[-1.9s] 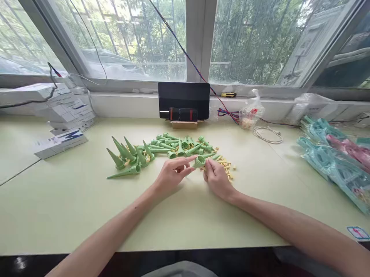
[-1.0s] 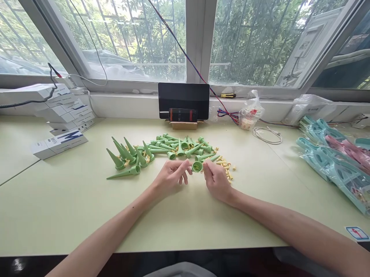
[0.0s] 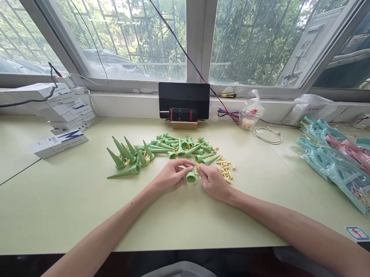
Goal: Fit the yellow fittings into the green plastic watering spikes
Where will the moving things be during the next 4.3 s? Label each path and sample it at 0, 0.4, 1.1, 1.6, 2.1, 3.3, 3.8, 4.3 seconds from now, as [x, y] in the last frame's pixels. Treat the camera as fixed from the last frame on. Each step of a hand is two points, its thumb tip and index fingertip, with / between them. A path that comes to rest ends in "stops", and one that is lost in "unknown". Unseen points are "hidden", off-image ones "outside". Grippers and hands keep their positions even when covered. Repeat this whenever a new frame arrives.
green plastic watering spike: [192, 175] [193, 170] [194, 169] [195, 166] [197, 166] [198, 165] [192, 174] [191, 174]
left hand: [195, 168]/[196, 169] [195, 169]/[196, 163] [195, 170]/[196, 162] [195, 171]/[198, 166] [196, 169]/[196, 174] [197, 173]/[192, 178] [192, 174]/[200, 170] [195, 167]/[197, 167]
right hand: [198, 168]/[203, 179] [198, 168]/[203, 178] [199, 166]/[203, 177] [201, 164]/[205, 175] [203, 162]/[207, 173] [206, 165]/[208, 176] [201, 170]/[205, 180] [198, 169]/[205, 179]

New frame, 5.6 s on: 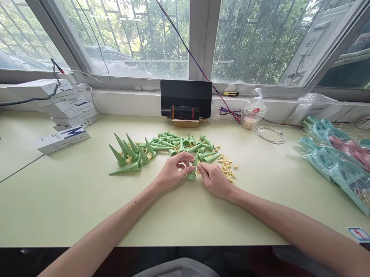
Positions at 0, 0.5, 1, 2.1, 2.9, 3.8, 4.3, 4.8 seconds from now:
left hand: [196, 167]/[195, 161] [196, 168]/[196, 160] [196, 170]/[201, 165] [196, 170]/[199, 169] [195, 168]/[198, 165] [198, 170]/[197, 171] [196, 170]/[199, 166] [196, 170]/[200, 164]

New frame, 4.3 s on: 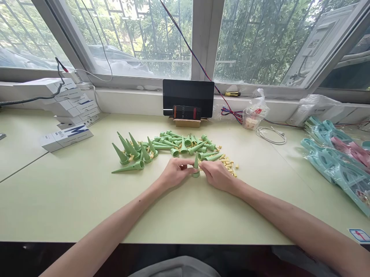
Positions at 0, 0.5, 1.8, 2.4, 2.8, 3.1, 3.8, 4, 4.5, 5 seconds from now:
green plastic watering spike: [196, 165] [196, 165] [196, 163] [195, 161] [188, 156] stops
small yellow plastic fitting: hidden hidden hidden [199, 166] [193, 159] stops
left hand: [197, 169]/[201, 166] [197, 169]/[202, 164] [197, 166]/[202, 162] [195, 166]/[200, 164] [189, 162]/[188, 163] [190, 162]/[188, 160] [196, 177]/[194, 182] [193, 168]/[192, 172] [192, 166]/[192, 169] [193, 163]/[194, 159]
right hand: [203, 167]/[205, 175] [203, 168]/[205, 175] [201, 165]/[206, 174] [198, 172]/[198, 167] [201, 167]/[202, 168] [201, 168]/[200, 169] [202, 163]/[202, 165] [201, 164]/[201, 165] [202, 162]/[204, 168] [199, 167]/[199, 168]

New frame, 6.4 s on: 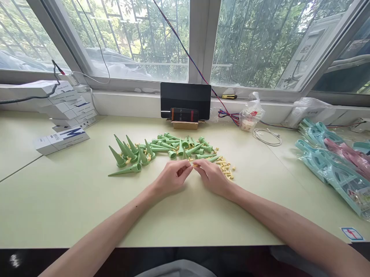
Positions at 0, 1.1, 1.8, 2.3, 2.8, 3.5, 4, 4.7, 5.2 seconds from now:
left hand: [191, 168]/[187, 175] [193, 172]/[183, 180] [180, 152]/[177, 157] [187, 162]/[184, 163] [186, 162]/[181, 164] [190, 159]/[188, 161] [191, 160]/[185, 166] stops

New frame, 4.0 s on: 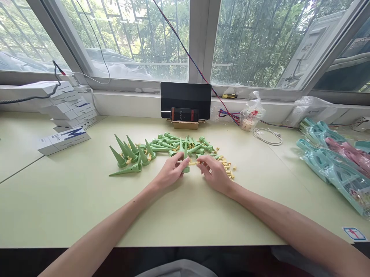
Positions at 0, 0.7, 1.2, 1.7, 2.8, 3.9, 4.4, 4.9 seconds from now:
left hand: [191, 159]/[185, 166] [192, 160]/[183, 166] [192, 161]/[185, 167] [192, 162]/[182, 167] [194, 165]/[193, 167] stops
right hand: [199, 165]/[197, 164] [197, 167]/[195, 166] [196, 168]/[193, 167] [196, 169]/[193, 168] [196, 168]/[194, 172] [195, 169]/[193, 167] [195, 169]/[193, 168] [196, 167]/[196, 174]

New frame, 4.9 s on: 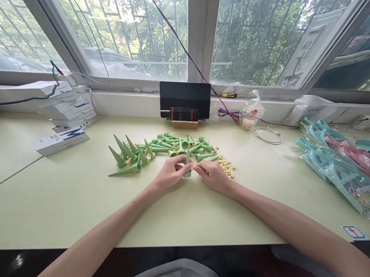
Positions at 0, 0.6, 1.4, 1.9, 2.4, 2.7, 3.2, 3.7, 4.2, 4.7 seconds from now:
right hand: [196, 167]/[196, 174] [193, 170]/[203, 178] [194, 170]/[201, 177] [194, 169]/[202, 176] [195, 170]/[202, 177] [194, 169]/[202, 179] [194, 170]/[195, 170] [195, 170]/[201, 176] [195, 169]/[202, 178] [195, 171]/[196, 171]

